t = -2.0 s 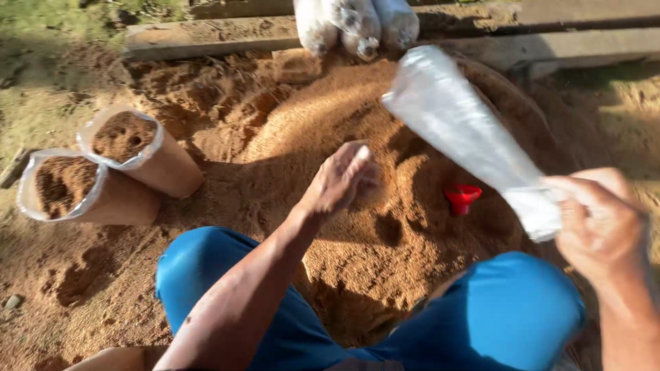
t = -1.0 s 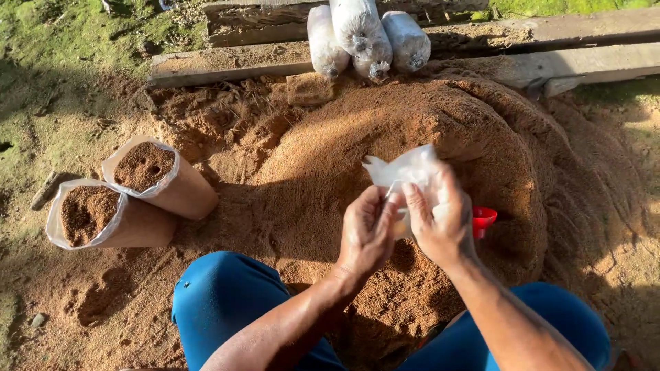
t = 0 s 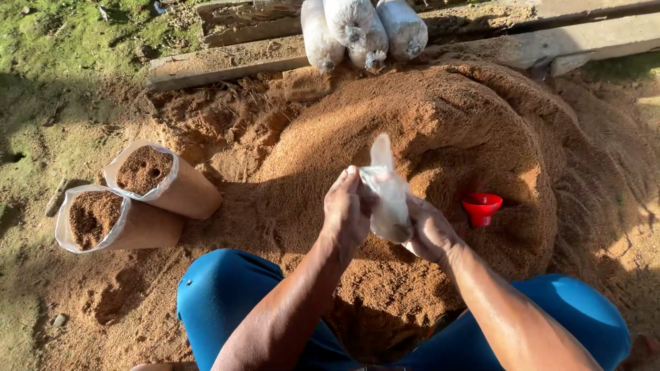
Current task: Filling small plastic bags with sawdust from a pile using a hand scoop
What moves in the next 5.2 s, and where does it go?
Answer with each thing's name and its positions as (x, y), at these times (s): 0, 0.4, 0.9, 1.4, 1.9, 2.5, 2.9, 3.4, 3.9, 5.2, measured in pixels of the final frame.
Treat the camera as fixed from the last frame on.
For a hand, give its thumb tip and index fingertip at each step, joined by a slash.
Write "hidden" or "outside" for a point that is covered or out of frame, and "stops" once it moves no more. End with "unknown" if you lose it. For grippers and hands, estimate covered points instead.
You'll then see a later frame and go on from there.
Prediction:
clear plastic bag: (386, 196) (397, 197) (396, 191) (394, 186) (395, 197) (397, 199) (396, 198) (408, 199) (403, 205) (333, 145)
red plastic funnel scoop: (482, 208) (482, 208) (482, 208) (482, 208) (482, 208) (482, 208) (482, 208) (482, 208) (482, 208) (475, 190)
left hand: (354, 167)/(355, 169) (367, 169)/(371, 173) (402, 188)/(370, 170) (379, 190)/(373, 182) (371, 184)/(375, 169) (385, 175)/(376, 170) (372, 175)/(377, 183) (413, 204)/(391, 190) (372, 196)/(393, 186) (299, 159)/(300, 132)
right hand: (391, 199)/(376, 198) (411, 177)/(397, 178) (412, 185)/(420, 182) (424, 183)/(415, 174) (428, 188)/(422, 180) (415, 182)/(414, 181) (419, 179)/(420, 174) (427, 170)/(421, 168) (411, 183)/(410, 169) (486, 204)/(489, 195)

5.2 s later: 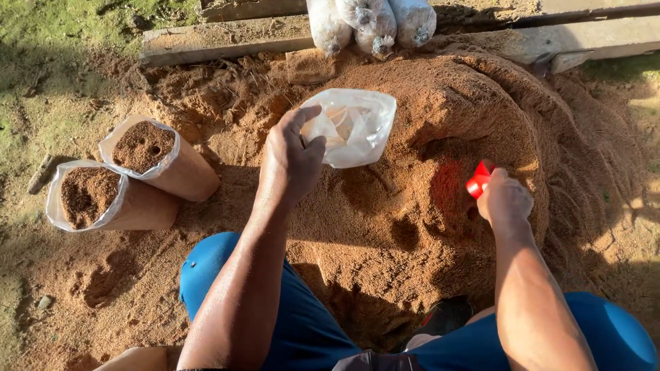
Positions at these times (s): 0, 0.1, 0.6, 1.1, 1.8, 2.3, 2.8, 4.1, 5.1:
clear plastic bag: (350, 127) (345, 117) (329, 114) (336, 119) (346, 125) (354, 130) (352, 134) (323, 114) (340, 124)
red plastic funnel scoop: (480, 180) (461, 163) (347, 166) (407, 157) (349, 184) (399, 171) (376, 198) (394, 161) (400, 165)
left hand: (314, 140)/(316, 111) (311, 137)/(310, 107) (300, 137)/(297, 109) (305, 138)/(302, 110) (320, 141)/(318, 113) (328, 143)/(326, 115) (325, 147)/(324, 119) (297, 137)/(291, 108) (315, 141)/(312, 112)
right hand: (488, 194)/(492, 186) (470, 178)/(473, 170) (353, 171)/(361, 167) (415, 161)/(422, 160) (358, 185)/(362, 183) (406, 170)/(412, 169) (383, 198)/(392, 188) (401, 165)/(411, 164) (409, 167)/(416, 166)

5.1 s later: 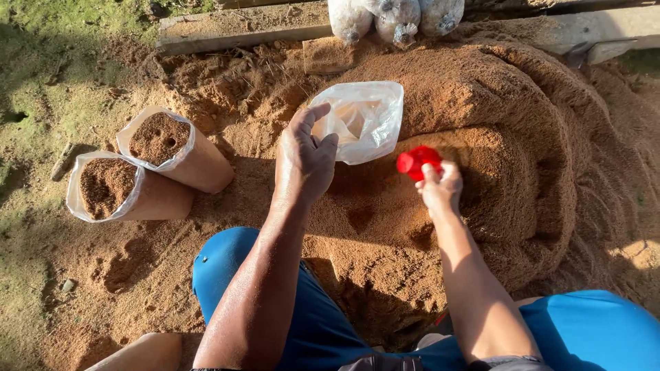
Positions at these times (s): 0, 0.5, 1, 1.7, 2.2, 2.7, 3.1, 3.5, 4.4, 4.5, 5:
clear plastic bag: (359, 121) (369, 126) (379, 135) (369, 146) (364, 138) (356, 131) (331, 109) (321, 109) (335, 128) (339, 134) (366, 163)
red plastic funnel scoop: (419, 163) (349, 213) (391, 223) (431, 173) (372, 222) (360, 183) (395, 173) (343, 153) (336, 184) (355, 184) (412, 173)
left hand: (332, 138)/(331, 108) (343, 141)/(341, 111) (349, 147)/(351, 117) (342, 158)/(341, 128) (336, 153)/(336, 124) (329, 149)/(325, 118) (304, 138)/(297, 110) (296, 136)/(289, 108) (312, 146)/(307, 117) (314, 147)/(309, 118) (347, 174)/(343, 154)
right hand: (428, 165)/(435, 164) (360, 207)/(365, 203) (393, 216)/(402, 209) (428, 173)/(442, 167) (375, 219)/(383, 215) (367, 179)/(375, 180) (401, 177)/(414, 177) (348, 152)/(353, 155) (345, 182)/(350, 183) (363, 183)/(369, 183) (419, 171)/(424, 174)

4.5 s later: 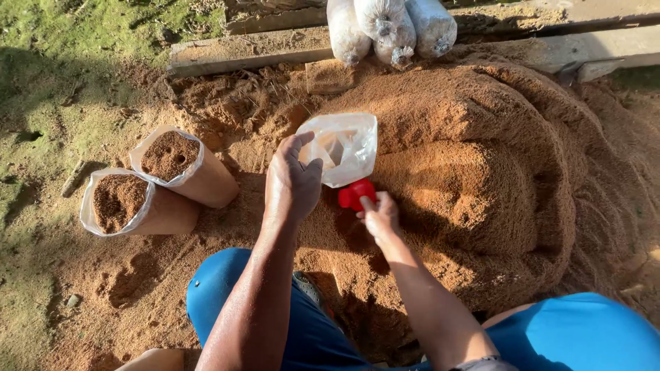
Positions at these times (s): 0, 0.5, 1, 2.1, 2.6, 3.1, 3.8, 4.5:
clear plastic bag: (340, 147) (367, 175) (378, 177) (391, 173) (388, 172) (394, 179) (392, 172) (396, 172)
red plastic funnel scoop: (357, 195) (412, 184) (435, 192) (460, 224) (487, 226) (487, 226) (487, 226) (471, 225)
left hand: (318, 160)/(312, 133) (349, 186)/(345, 166) (360, 189)/(360, 171) (391, 195)/(391, 196) (398, 201)/(389, 205) (378, 180)/(377, 180) (378, 186)/(372, 171) (376, 187)/(377, 169)
right hand: (365, 195)/(371, 194) (419, 183)/(424, 185) (443, 171)/(444, 177) (462, 222)/(463, 221) (404, 169)/(417, 159) (405, 154)/(405, 158) (476, 197)/(498, 208) (477, 205)/(474, 222)

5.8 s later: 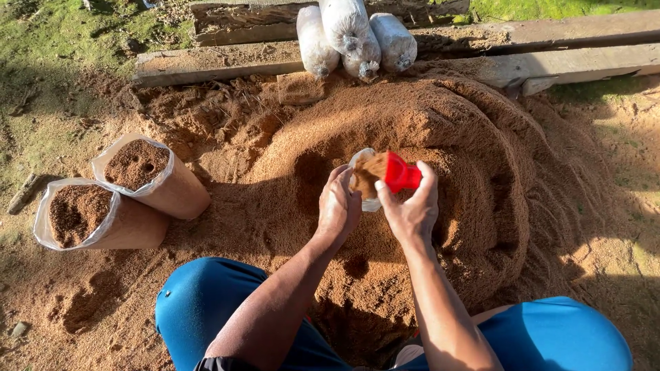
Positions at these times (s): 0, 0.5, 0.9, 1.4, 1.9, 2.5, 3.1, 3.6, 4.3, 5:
clear plastic bag: (364, 179) (366, 177) (366, 177) (369, 178) (364, 179) (365, 181) (352, 182) (345, 190) (344, 184) (354, 187)
red plastic funnel scoop: (400, 173) (483, 199) (450, 216) (431, 180) (400, 164) (444, 208) (444, 208) (444, 208) (444, 208) (438, 206)
left hand: (356, 195)/(353, 170) (350, 192)/(351, 175) (349, 190)/(348, 174) (351, 192)/(351, 169) (353, 194)/(351, 168) (351, 196)/(353, 174) (336, 197)/(341, 173) (329, 195)/(335, 172) (324, 188)/(328, 167) (350, 189)/(346, 185)
right hand: (380, 186)/(422, 164) (463, 195)/(505, 203) (460, 206)/(460, 216) (445, 180)/(441, 182) (382, 178)/(427, 155) (394, 177)/(408, 180) (363, 176)/(360, 184) (345, 176)/(341, 181) (364, 182)/(359, 195) (407, 184)/(413, 175)

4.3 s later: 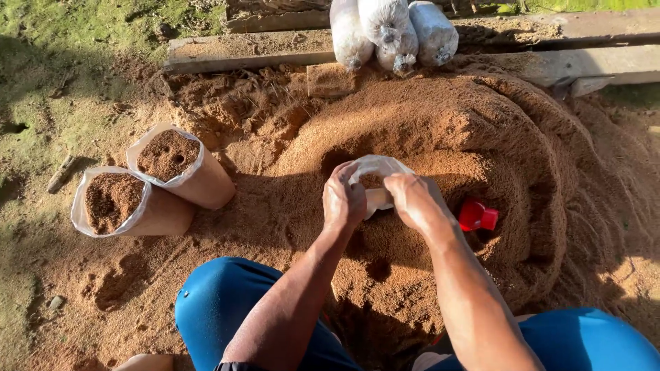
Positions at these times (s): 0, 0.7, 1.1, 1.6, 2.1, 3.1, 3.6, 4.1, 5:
clear plastic bag: (374, 183) (387, 188) (375, 177) (388, 187) (385, 185) (384, 185) (388, 184) (383, 182) (379, 192)
red plastic funnel scoop: (476, 216) (471, 212) (468, 210) (516, 216) (484, 220) (422, 179) (482, 209) (501, 220) (501, 220)
left hand: (354, 186)/(359, 164) (384, 191)/(378, 185) (386, 194)/(388, 195) (378, 191)/(371, 189) (372, 192)/(373, 186) (376, 202)/(377, 165) (373, 198)/(374, 170) (363, 197)/(368, 170) (364, 189)/(368, 167)
right hand: (396, 183)/(389, 195) (443, 187)/(449, 178) (452, 220)/(484, 209) (496, 214)/(536, 221) (498, 210)/(490, 220) (398, 194)/(450, 160) (462, 198)/(503, 195) (418, 174)/(420, 176) (377, 192)/(371, 188)

